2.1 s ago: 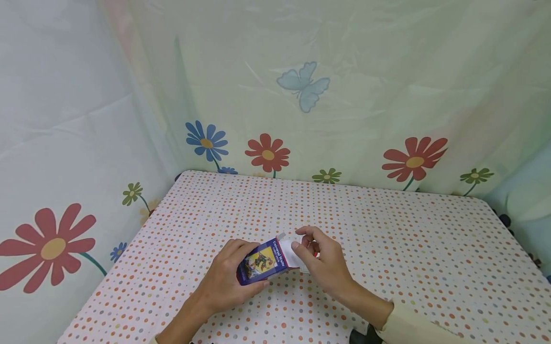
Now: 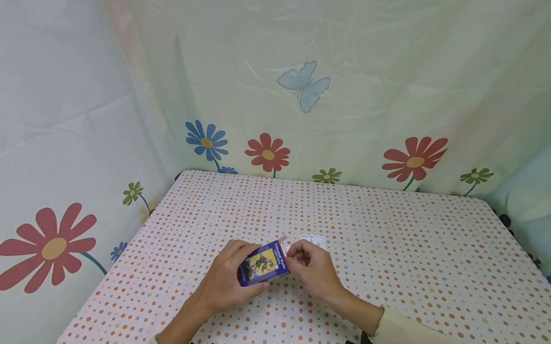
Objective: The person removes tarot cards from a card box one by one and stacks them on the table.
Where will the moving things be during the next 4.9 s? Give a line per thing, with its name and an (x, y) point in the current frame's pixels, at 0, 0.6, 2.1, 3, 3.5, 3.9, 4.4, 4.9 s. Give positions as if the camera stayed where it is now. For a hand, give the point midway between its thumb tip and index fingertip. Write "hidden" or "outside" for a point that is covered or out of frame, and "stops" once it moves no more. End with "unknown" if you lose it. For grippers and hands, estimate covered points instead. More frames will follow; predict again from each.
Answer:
tarot card with red-robed figure: hidden hidden (291, 251) (291, 250) (293, 249) (294, 248) (297, 246) (302, 243)
right hand: (300, 259) (302, 260) (308, 249) (317, 243) (321, 243) (325, 241) (327, 236) (332, 231)

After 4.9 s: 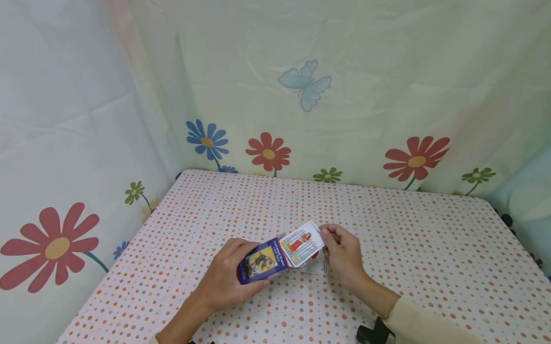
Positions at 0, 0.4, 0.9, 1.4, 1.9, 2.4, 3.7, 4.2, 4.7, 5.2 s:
tarot card with red-robed figure: (302, 243) (305, 242) (310, 243) (314, 243) (314, 246) (317, 252) stops
right hand: (332, 231) (334, 227) (336, 224) (337, 225) (337, 227) (333, 231) (327, 238) stops

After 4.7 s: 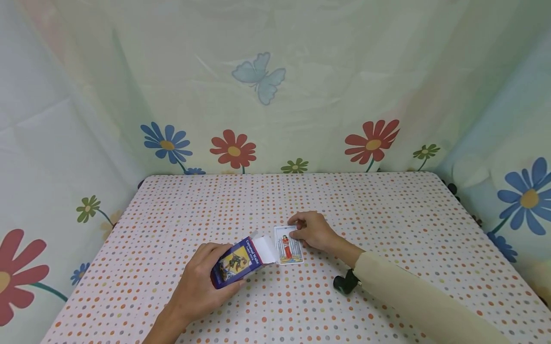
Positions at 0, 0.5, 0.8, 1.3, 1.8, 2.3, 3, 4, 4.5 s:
right hand: (301, 230) (301, 231) (301, 227) (300, 221) (295, 224) (292, 228) (288, 231) (279, 242) (275, 247)

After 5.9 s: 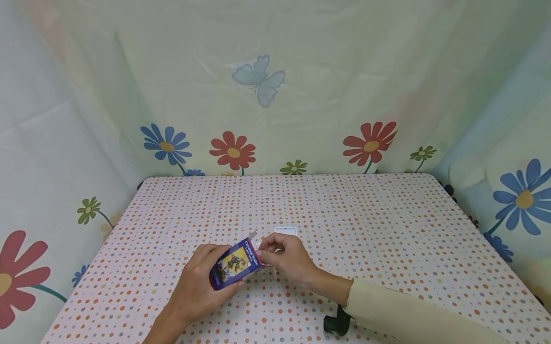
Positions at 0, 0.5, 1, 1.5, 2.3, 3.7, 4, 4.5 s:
dark blue tarot card with tower: hidden hidden (258, 252) (259, 251) (261, 250) (265, 245) stops
right hand: (270, 253) (272, 255) (272, 255) (275, 255) (280, 250) (288, 239) stops

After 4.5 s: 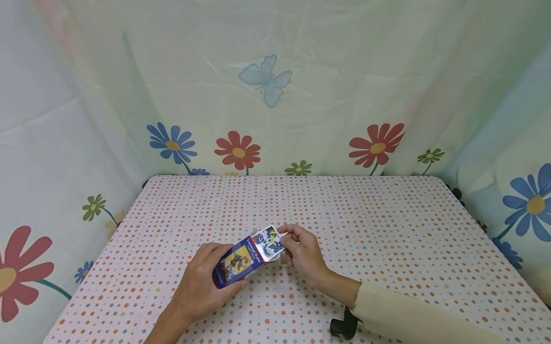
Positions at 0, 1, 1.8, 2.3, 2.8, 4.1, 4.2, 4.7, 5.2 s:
dark blue tarot card with tower: (269, 244) (276, 240) (282, 243) (286, 245) stops
right hand: (292, 236) (302, 225) stops

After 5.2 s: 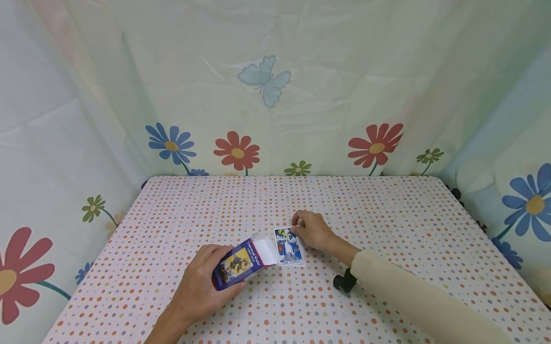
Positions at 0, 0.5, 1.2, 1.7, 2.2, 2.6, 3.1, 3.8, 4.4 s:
right hand: (303, 227) (304, 228) (305, 227) (301, 227) (283, 244) (278, 250) (274, 257) (275, 263) (278, 266)

